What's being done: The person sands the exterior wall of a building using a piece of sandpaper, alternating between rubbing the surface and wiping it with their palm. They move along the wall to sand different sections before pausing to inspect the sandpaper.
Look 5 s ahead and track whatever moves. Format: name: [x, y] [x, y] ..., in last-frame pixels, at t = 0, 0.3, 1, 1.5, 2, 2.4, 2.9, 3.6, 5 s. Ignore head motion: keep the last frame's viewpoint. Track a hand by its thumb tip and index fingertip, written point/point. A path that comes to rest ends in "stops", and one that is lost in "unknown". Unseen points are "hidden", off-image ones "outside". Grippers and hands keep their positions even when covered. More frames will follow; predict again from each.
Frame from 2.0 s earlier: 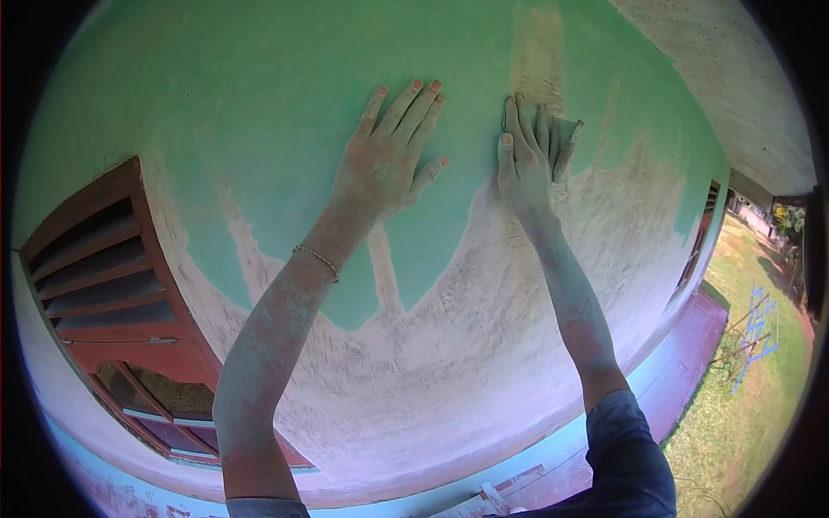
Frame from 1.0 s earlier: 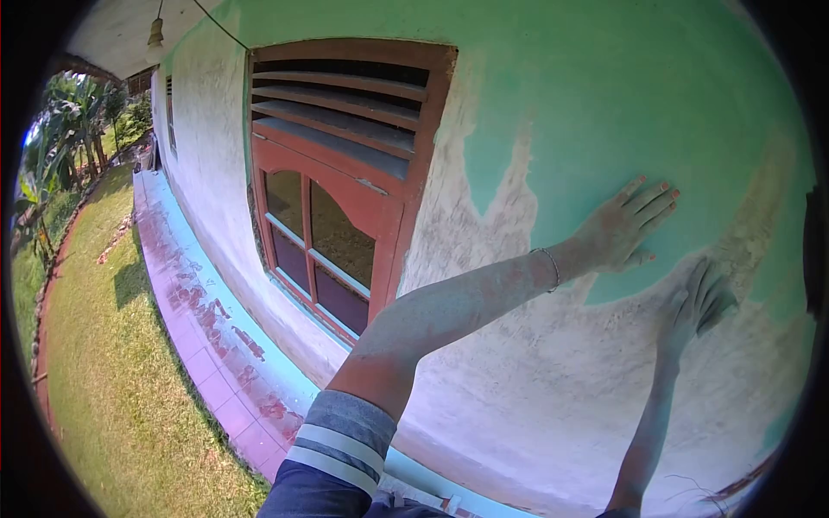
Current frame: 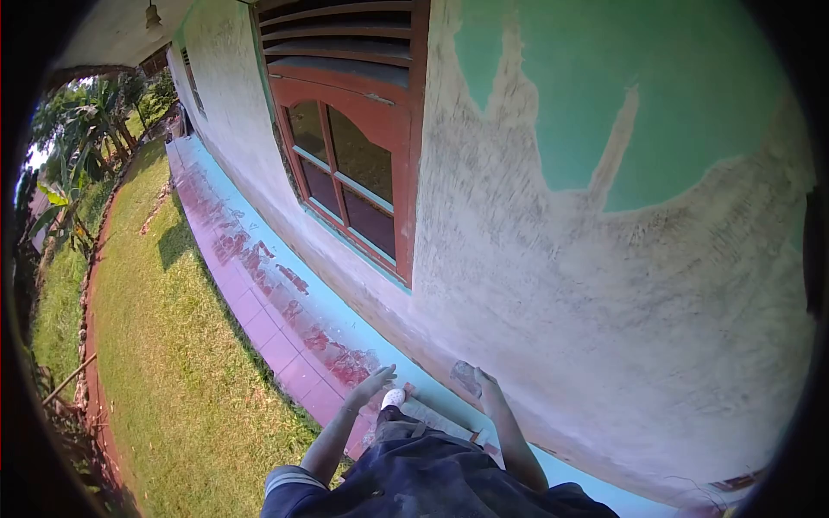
folded piece of sandpaper: [465, 376] [457, 377] [484, 384] [499, 212] [556, 169] [567, 164] [558, 159] [572, 149] outside
left hand: [394, 367]/[396, 368] [449, 363]/[460, 356] [477, 395]/[487, 376] [520, 233]/[533, 198] [584, 204]/[595, 167] [589, 205]/[605, 163] [580, 210]/[599, 167] [599, 177]/[613, 136] [653, 5]/outside
right hand: [477, 370]/[465, 369] [464, 372]/[457, 371] [479, 387]/[477, 379] [743, 236]/[735, 210] unknown

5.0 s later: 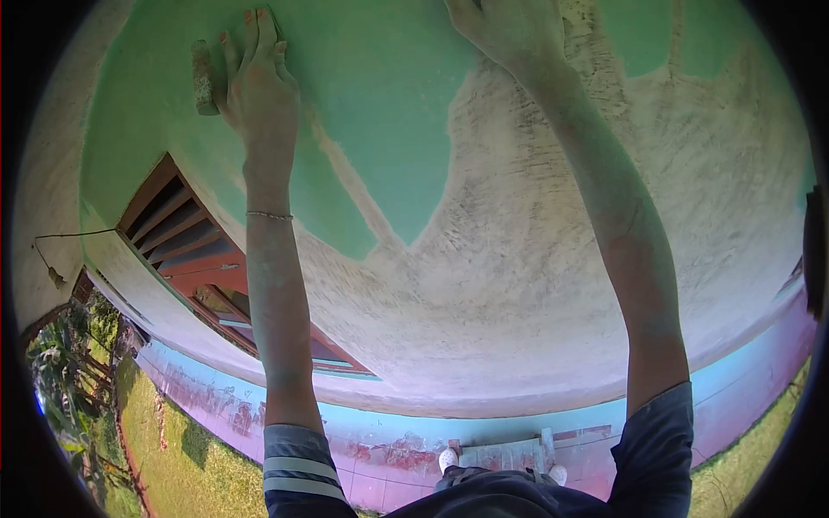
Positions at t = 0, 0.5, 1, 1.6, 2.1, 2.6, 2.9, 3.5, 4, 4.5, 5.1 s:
folded piece of sandpaper: [231, 67] [291, 176] [272, 130] [340, 234] [374, 247] [354, 250] [357, 252] [236, 75] [273, 138] [276, 131] [217, 21]
left hand: [280, 49]/[267, 11] [338, 169]/[322, 128] [323, 124]/[306, 82] [378, 215]/[355, 181] [402, 240]/[368, 202] [399, 253]/[370, 226] [405, 258]/[380, 229] [283, 47]/[258, 16] [323, 113]/[298, 75] [328, 119]/[300, 79] [270, 2]/outside
right hand: outside [466, 27]/outside [541, 278]/[550, 247] outside [650, 423]/[651, 417] [554, 229]/[561, 188] [545, 228]/[559, 190] [544, 225]/[559, 187] [540, 230]/[559, 189] [551, 224]/[563, 171] [528, 230]/[548, 174]

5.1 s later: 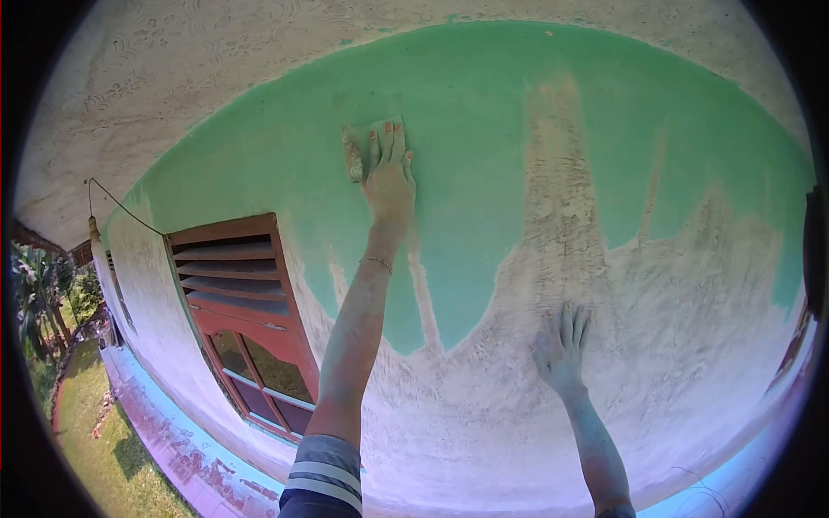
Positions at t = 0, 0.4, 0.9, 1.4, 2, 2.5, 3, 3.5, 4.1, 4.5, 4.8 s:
folded piece of sandpaper: [370, 146] [369, 125] [382, 253] [376, 156] [361, 107] [384, 253] [404, 327] [396, 277] [396, 271] [389, 237] [410, 340]
left hand: [409, 154]/[398, 126] [402, 131]/[398, 103] [415, 260]/[409, 231] [407, 163]/[406, 136] [392, 112]/[389, 88] [418, 255]/[412, 226] [431, 327]/[428, 297] [427, 286]/[423, 257] [426, 285]/[425, 253] [418, 243]/[419, 211] [439, 354]/[437, 323]
right hand: [532, 348]/[550, 312] [525, 357]/[546, 320] [524, 362]/[543, 326] [526, 355]/[541, 324] [511, 191]/[523, 151] [510, 194]/[525, 154] [508, 197]/[527, 158] [513, 201]/[533, 157] [513, 202]/[536, 163] stops

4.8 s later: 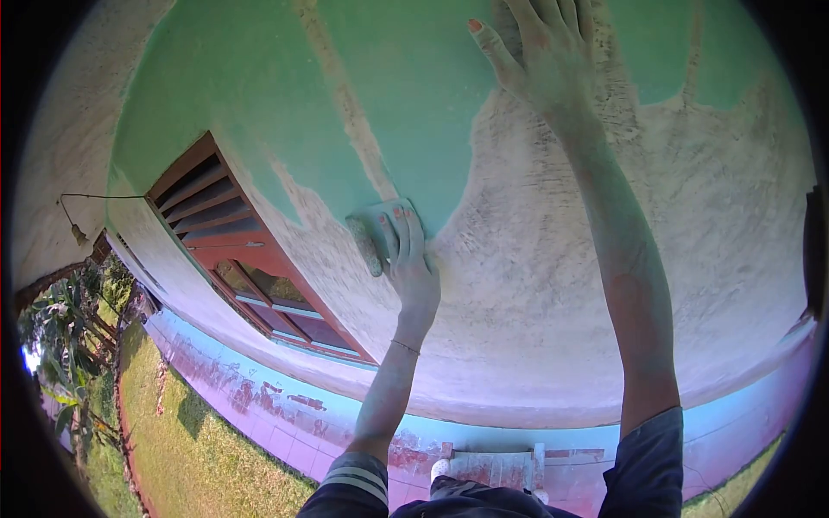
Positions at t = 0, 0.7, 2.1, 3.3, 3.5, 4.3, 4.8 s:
folded piece of sandpaper: [380, 234] [402, 272] [359, 212] [508, 406] [514, 419] [366, 304] [400, 251]
left hand: [421, 247]/[410, 209] [434, 281]/[425, 251] [398, 203]/[386, 166] [499, 396]/[503, 397] [507, 408]/[510, 413] [381, 302]/[381, 287] [445, 260]/[424, 228]
right hand: [481, 24]/outside [484, 22]/outside [484, 20]/outside [539, 407]/[551, 394] [535, 423]/[533, 412] [535, 333]/[538, 303] [508, 40]/outside

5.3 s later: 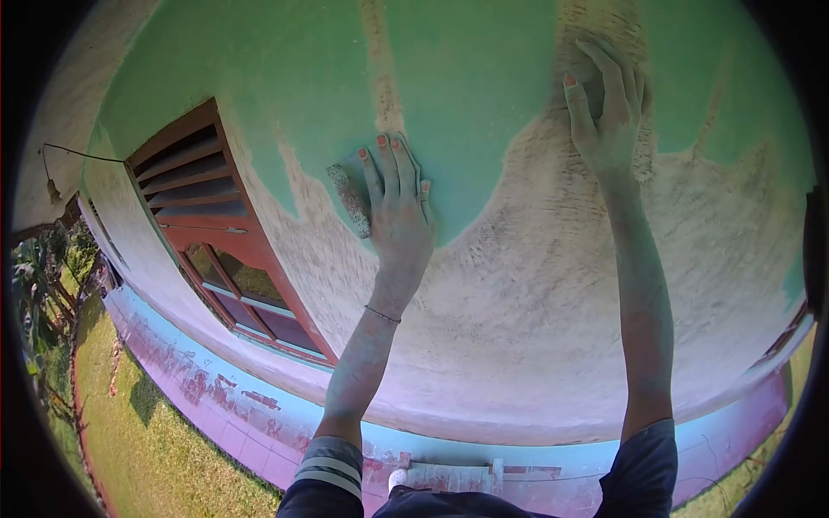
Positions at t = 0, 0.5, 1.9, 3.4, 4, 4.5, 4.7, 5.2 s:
folded piece of sandpaper: [370, 185] [469, 421] [611, 110] [611, 5] outside outside outside outside
left hand: [420, 183]/[397, 139] [470, 410]/[470, 414] [368, 105]/[348, 60] [366, 111]/[343, 66] unknown
right hand: [570, 75]/[581, 43] [569, 98]/[583, 50] [572, 99]/[575, 57] outside outside outside outside outside

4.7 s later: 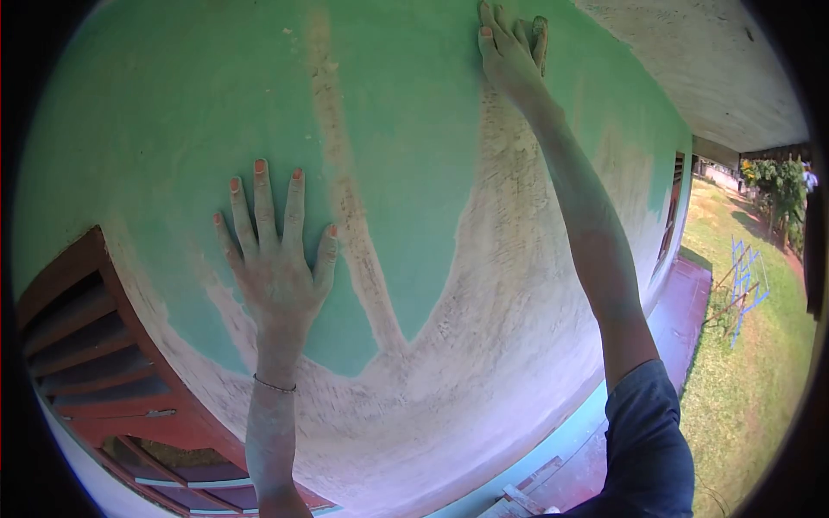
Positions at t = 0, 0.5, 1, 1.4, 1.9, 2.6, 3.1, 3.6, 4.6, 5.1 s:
folded piece of sandpaper: [521, 43] [523, 30] [534, 40] [523, 45] [514, 188] [517, 104] [518, 170] [495, 271] [531, 248] [500, 265]
right hand: [483, 28]/[481, 3] [491, 18]/outside [501, 27]/[502, 7] [483, 33]/[485, 9] [471, 186]/[476, 152] [475, 101]/[481, 70] [474, 161]/[484, 130] [448, 280]/[460, 242] [484, 248]/[489, 223] [454, 260]/[458, 233]

